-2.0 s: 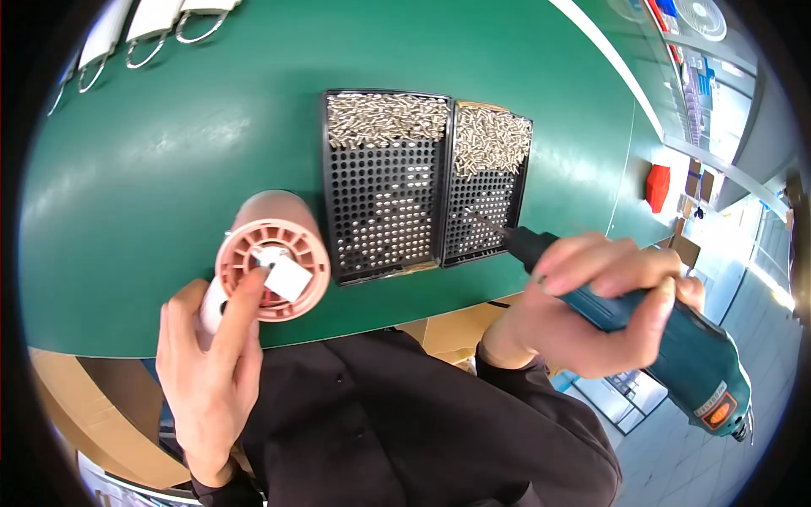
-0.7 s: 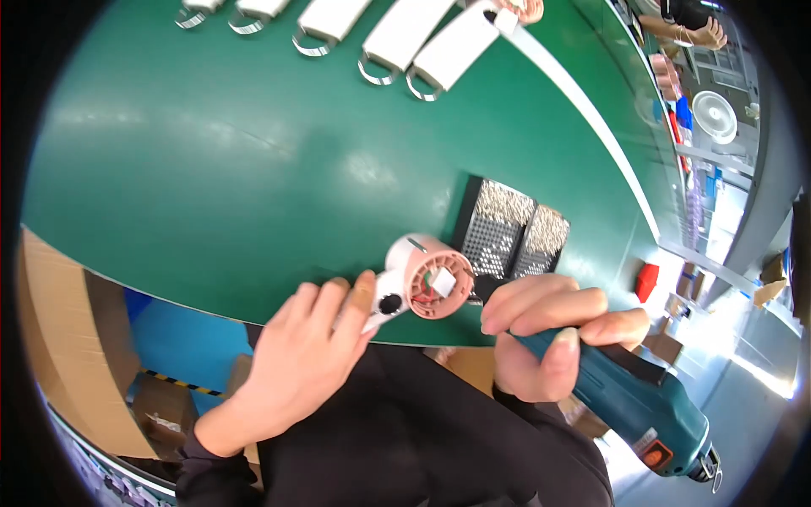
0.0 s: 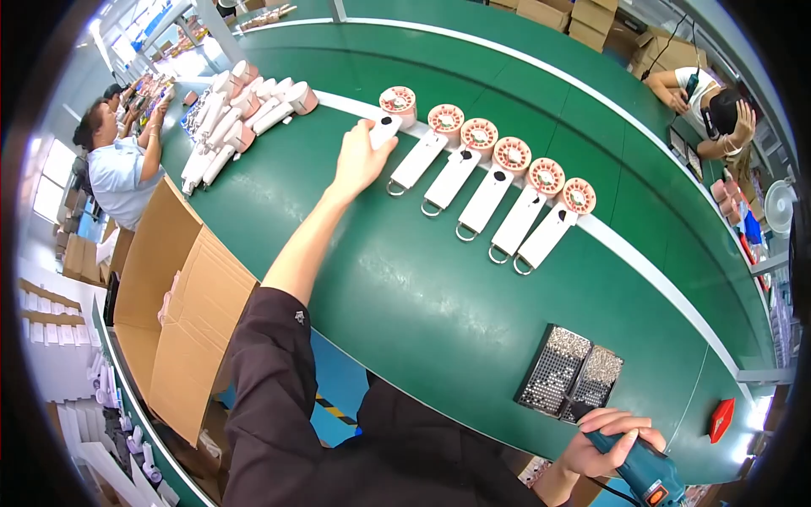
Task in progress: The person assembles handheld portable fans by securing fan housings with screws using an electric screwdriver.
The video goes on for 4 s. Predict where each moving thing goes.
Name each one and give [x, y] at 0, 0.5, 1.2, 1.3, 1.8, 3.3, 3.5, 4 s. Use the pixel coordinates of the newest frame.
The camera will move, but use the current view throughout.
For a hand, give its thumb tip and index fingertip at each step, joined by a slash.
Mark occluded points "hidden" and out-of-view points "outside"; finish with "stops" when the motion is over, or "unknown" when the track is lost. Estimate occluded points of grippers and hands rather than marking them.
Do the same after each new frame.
teal electric screwdriver: [634, 463] [637, 435] [601, 436] [593, 441] [595, 465] [652, 395] stops
white and pink handheld fan: [388, 123] [414, 128] [405, 141] stops
white and pink handheld fan: hidden hidden [223, 105] [228, 102] [229, 101] [384, 274] stops
white and pink handheld fan: hidden hidden hidden hidden hidden [324, 273] [430, 313] [480, 330]
left hand: [393, 139]/[373, 123] [417, 145]/[400, 128] [238, 115]/[211, 109] [240, 113]/[214, 110] [236, 120]/[216, 112] [370, 306]/[339, 278] [444, 358]/[434, 330] [484, 363]/[487, 352]
right hand: [633, 436]/[644, 427] [628, 406]/[641, 398] [640, 431]/[629, 430] [632, 438]/[614, 437] [603, 440]/[583, 436] [652, 365]/[664, 358] [648, 365]/[653, 355] [644, 360]/[653, 361]

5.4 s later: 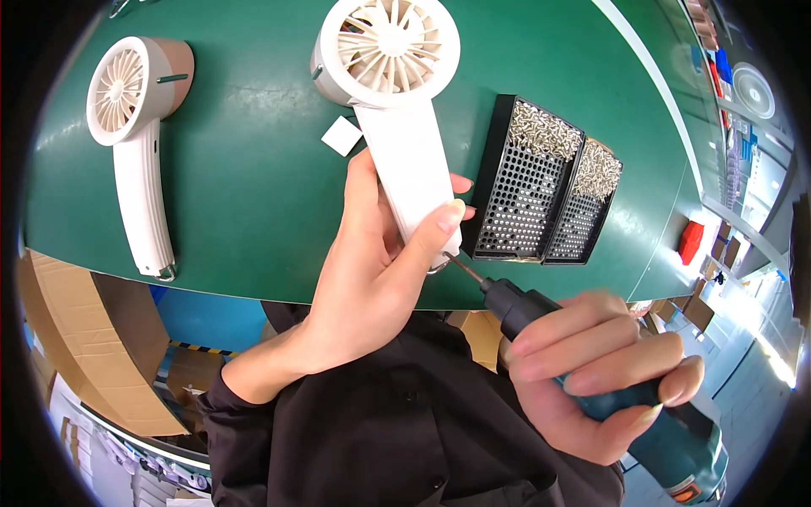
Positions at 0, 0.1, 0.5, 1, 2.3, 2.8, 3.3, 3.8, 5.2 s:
teal electric screwdriver: [615, 393] [614, 399] [598, 405] [613, 404] [668, 335] [661, 421] [643, 425] [637, 430] [631, 474]
white and pink handheld fan: [397, 120] [402, 117] [405, 119] [405, 117] [367, 210] [396, 228] [408, 239] [404, 239] [407, 221]
left hand: [452, 206]/[426, 144] [453, 204]/[425, 142] [454, 203]/[427, 141] [455, 205]/[434, 145] [326, 270]/[364, 216] [334, 285]/[405, 236] [325, 278]/[427, 264] [328, 281]/[425, 263] [379, 264]/[413, 191]
right hand: [648, 446]/[684, 384] [639, 457]/[677, 395] [610, 473]/[659, 413] [592, 462]/[656, 401] [681, 297]/[698, 267] [698, 487]/[750, 416] [702, 479]/[750, 381] [688, 482]/[743, 404] unknown

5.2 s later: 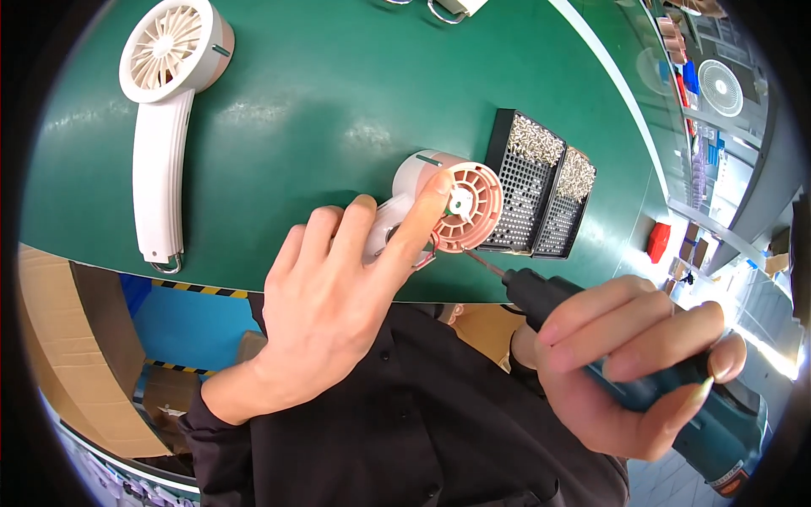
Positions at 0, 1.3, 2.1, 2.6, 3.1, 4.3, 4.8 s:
teal electric screwdriver: [646, 374] [651, 295] [645, 294] [645, 294] [642, 342] [676, 301] [659, 290]
white and pink handheld fan: [416, 215] [401, 216] [402, 220] [400, 217] [423, 238] [378, 212] [363, 203]
left hand: [385, 258]/[427, 187] [342, 267]/[421, 217] [344, 271]/[418, 218] [350, 270]/[416, 219] [362, 288]/[433, 241] [343, 267]/[390, 211] [324, 268]/[372, 200]
right hand: [685, 426]/[726, 352] [654, 275]/[676, 243] [656, 270]/[666, 244] [666, 279]/[675, 247] [704, 406]/[729, 323] [692, 282]/[704, 266] [658, 258]/[670, 253]

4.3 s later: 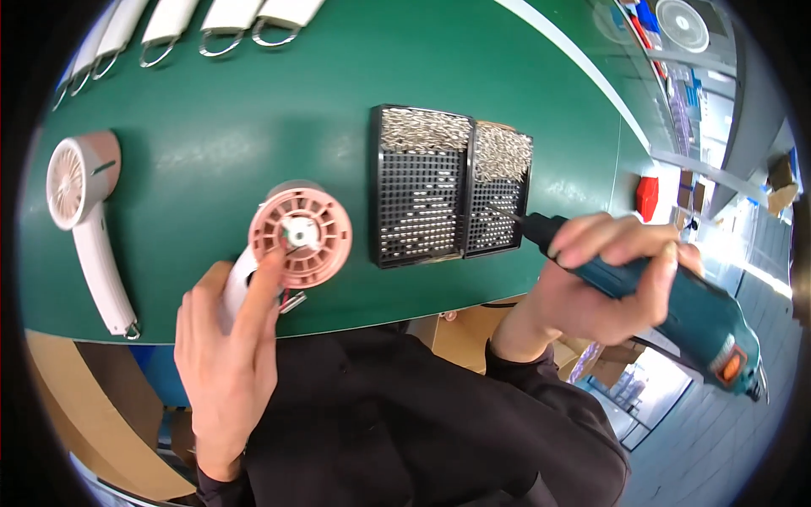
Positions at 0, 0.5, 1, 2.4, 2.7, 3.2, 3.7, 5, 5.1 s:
teal electric screwdriver: [653, 294] [629, 282] [630, 284] [584, 356] [582, 321] [689, 267] [552, 147] [584, 171] [584, 171]
white and pink handheld fan: [276, 253] [268, 245] [268, 247] [304, 257] [309, 258] [277, 177] outside outside outside
left hand: [263, 308]/[275, 254] [251, 311]/[260, 246] [244, 309]/[254, 247] [282, 320]/[311, 263] [285, 325]/[308, 273] [289, 232]/[258, 141] [383, 23]/outside [353, 36]/[345, 40] [351, 31]/[343, 34]
right hand: [673, 266]/[689, 240] [622, 238]/[642, 226] [622, 241]/[640, 230] [499, 337]/[598, 252] [387, 265]/[478, 219] [700, 215]/[697, 207] [541, 150]/[554, 158] unknown

